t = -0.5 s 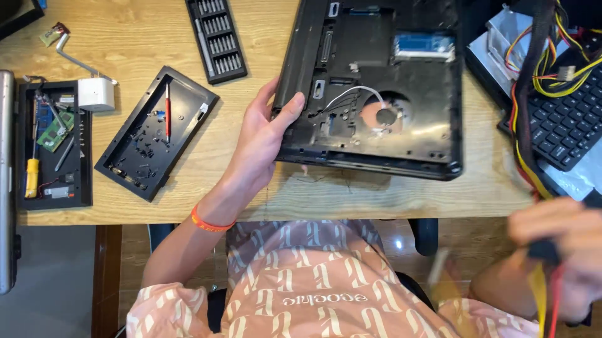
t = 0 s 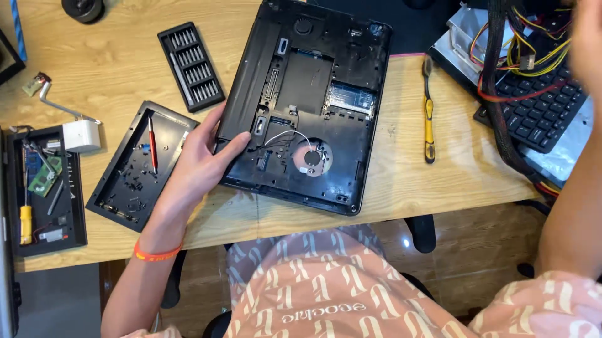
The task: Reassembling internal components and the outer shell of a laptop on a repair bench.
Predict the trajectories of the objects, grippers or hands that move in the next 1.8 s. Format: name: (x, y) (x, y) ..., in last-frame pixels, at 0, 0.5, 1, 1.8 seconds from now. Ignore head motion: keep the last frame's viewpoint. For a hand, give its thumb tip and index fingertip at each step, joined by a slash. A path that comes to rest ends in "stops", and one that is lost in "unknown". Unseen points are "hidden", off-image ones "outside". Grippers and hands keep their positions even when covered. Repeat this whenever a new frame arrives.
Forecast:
black laptop with open underside: (306, 105) (303, 125) (305, 149) (322, 149)
bundle of black, red and yellow power cables: (522, 80) (500, 86) stops
left hand: (248, 135)/(237, 99) (242, 154)/(232, 108) (253, 140)/(236, 118) (279, 224)/(286, 163)
right hand: (568, 22)/(551, 31) (478, 41)/(489, 5) (371, 122)/(370, 76) (401, 135)/(409, 107)

